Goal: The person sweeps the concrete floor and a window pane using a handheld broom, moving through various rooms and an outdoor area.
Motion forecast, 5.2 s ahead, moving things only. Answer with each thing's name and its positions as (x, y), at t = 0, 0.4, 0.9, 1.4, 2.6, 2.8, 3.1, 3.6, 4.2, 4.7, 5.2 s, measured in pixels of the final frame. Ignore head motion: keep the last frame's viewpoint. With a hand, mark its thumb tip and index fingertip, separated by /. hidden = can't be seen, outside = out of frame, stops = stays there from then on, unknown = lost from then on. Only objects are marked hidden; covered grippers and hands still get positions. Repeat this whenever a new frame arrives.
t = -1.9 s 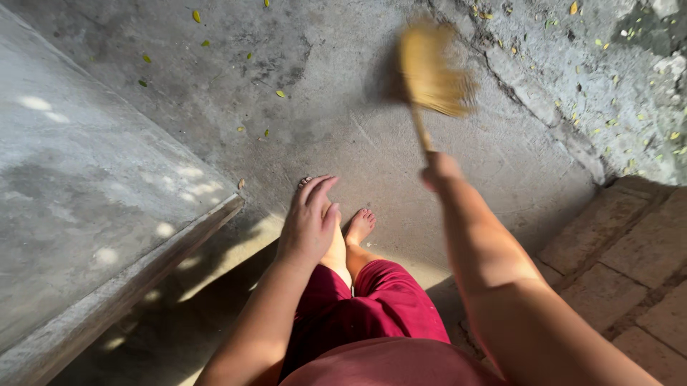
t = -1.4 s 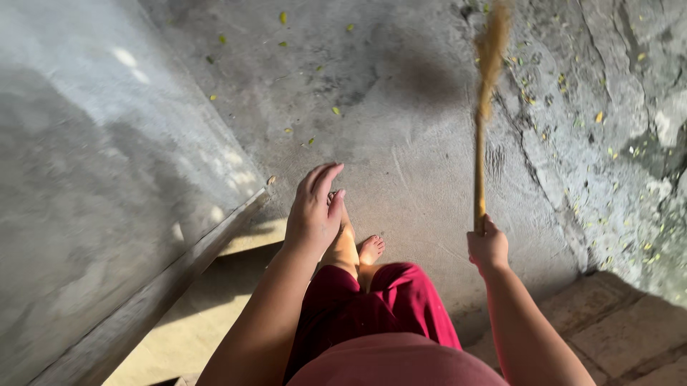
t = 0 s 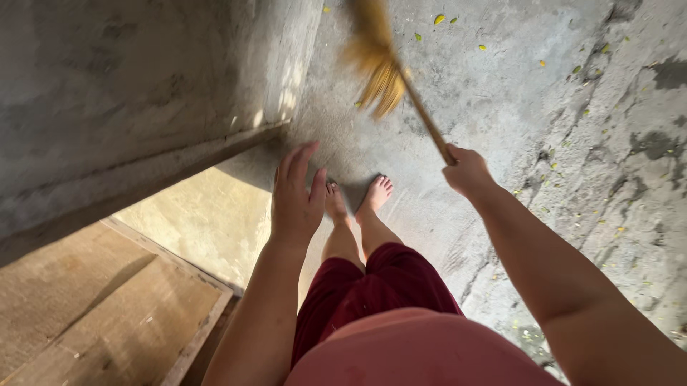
yellow grass broom with wooden handle: (399, 71) (333, 218) outside (377, 70) outside (415, 30) outside outside outside outside outside
left hand: (324, 170)/(316, 144) (325, 153)/(319, 126) (403, 84)/(396, 56) (433, 26)/outside outside outside outside outside outside outside outside
right hand: (446, 169)/(448, 145) (404, 271)/(393, 252) (520, 83)/(514, 74) (438, 96)/(432, 106) (553, 61)/(552, 65) (506, 128)/(497, 115) outside (630, 56)/(655, 44) (598, 16)/(610, 15) (567, 1)/(573, 4) outside

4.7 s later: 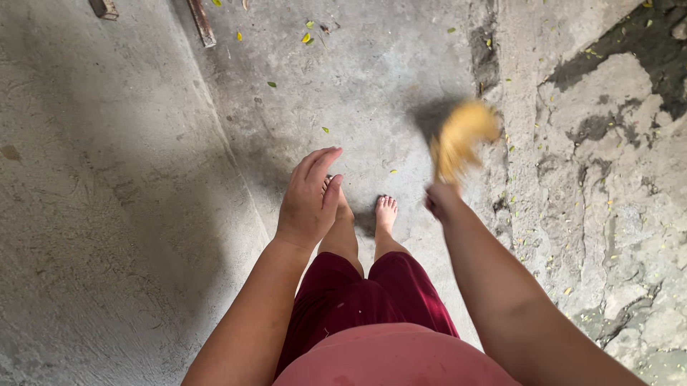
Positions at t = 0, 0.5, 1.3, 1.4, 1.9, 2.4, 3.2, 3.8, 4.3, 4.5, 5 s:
yellow grass broom with wooden handle: (443, 161) (480, 41) outside (304, 5) (352, 105) (316, 178) (326, 70) outside outside outside outside
left hand: (339, 179)/(338, 150) (294, 151)/(285, 122) (328, 87)/(302, 68) (325, 101)/(298, 82) (348, 204)/(322, 195) (357, 146)/(327, 136) outside outside outside outside outside
right hand: (425, 183)/(430, 183) (461, 163)/(473, 142) (415, 28)/(409, 32) (450, 93)/(439, 89) (424, 94)/(409, 93) (412, 141)/(388, 135) outside/(447, 4) outside outside outside outside

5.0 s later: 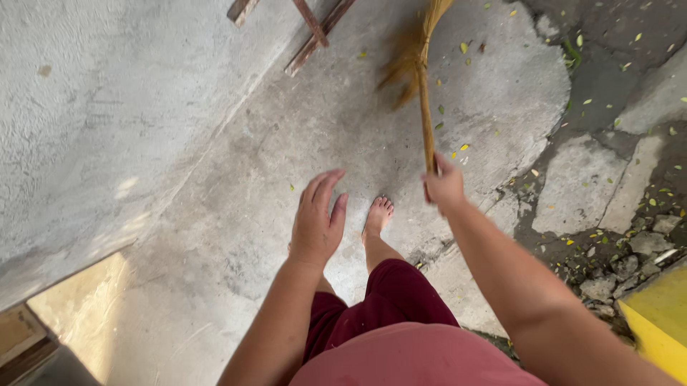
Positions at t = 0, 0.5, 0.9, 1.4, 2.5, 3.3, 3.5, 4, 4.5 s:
yellow grass broom with wooden handle: (422, 71) (393, 106) (381, 86) (388, 27) outside outside (544, 110) outside (452, 68)
left hand: (346, 196)/(342, 171) (362, 185)/(358, 159) (380, 165)/(381, 138) (351, 86)/(355, 59) (401, 47)/(409, 20) (408, 44)/(417, 19) (407, 41)/(415, 17) (401, 41)/(409, 16) (393, 41)/(400, 15)
right hand: (423, 175)/(429, 153) (430, 159)/(428, 158) (426, 205)/(426, 186) (425, 87)/(427, 81) (494, 147)/(516, 128) (450, 135)/(467, 126) (448, 183)/(462, 181) (445, 118)/(461, 106) (440, 93)/(442, 95)

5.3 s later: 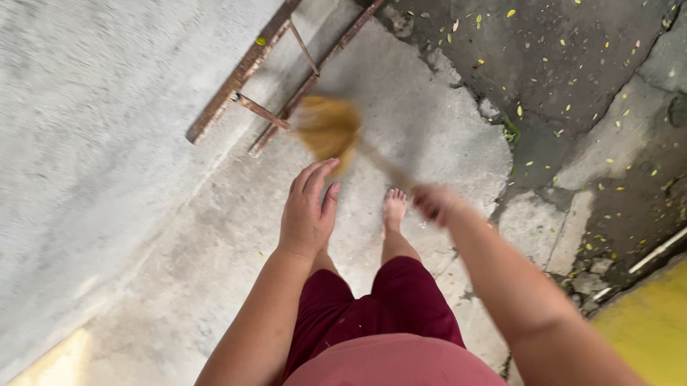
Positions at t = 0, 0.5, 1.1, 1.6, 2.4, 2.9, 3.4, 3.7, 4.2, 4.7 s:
yellow grass broom with wooden handle: (360, 144) (343, 149) outside outside outside hidden outside outside outside (156, 345)
left hand: (338, 185)/(336, 160) (392, 180)/(388, 152) (357, 255)/(343, 229) outside outside outside outside outside outside outside
right hand: (414, 189)/(417, 197) (437, 226)/(430, 203) (470, 167)/(463, 163) (316, 376)/(282, 363) outside outside outside outside outside outside/(409, 381)

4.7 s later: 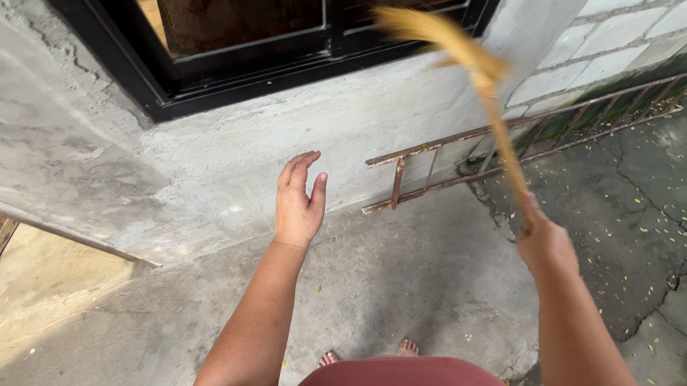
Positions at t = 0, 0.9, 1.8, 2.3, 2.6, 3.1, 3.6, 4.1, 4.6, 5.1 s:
yellow grass broom with wooden handle: (487, 94) (452, 102) (390, 132) outside outside outside outside (293, 118) (333, 118) (350, 113)
left hand: (324, 176)/(318, 155) (388, 162)/(380, 145) (366, 120)/(357, 94) outside outside outside outside (273, 90)/(257, 54) (327, 100)/(318, 72) (344, 117)/(335, 90)
right hand: (527, 232)/(531, 193) (515, 230)/(507, 192) (489, 229)/(467, 192) (541, 123)/(538, 69) (545, 79)/(528, 86) (461, 85)/(476, 116) outside (420, 214)/(393, 179) (436, 248)/(422, 209) (445, 247)/(434, 215)

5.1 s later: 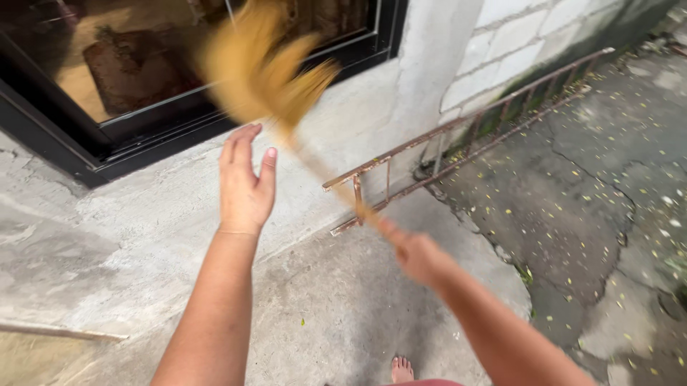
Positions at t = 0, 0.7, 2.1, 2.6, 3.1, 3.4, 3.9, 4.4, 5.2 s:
yellow grass broom with wooden handle: (290, 144) (234, 185) (32, 125) outside (351, 110) (322, 146) (485, 9) (345, 193) outside
left hand: (272, 150)/(259, 127) (252, 184)/(231, 167) outside outside (189, 183)/(171, 160) (272, 162)/(260, 141) (350, 135)/(336, 112) (327, 193)/(314, 178) outside
right hand: (403, 251)/(387, 224) (377, 263)/(354, 236) (264, 224)/(243, 187) (163, 21)/outside (409, 228)/(412, 196) (396, 257)/(393, 226) (483, 107)/(501, 63) (429, 269)/(420, 238) outside

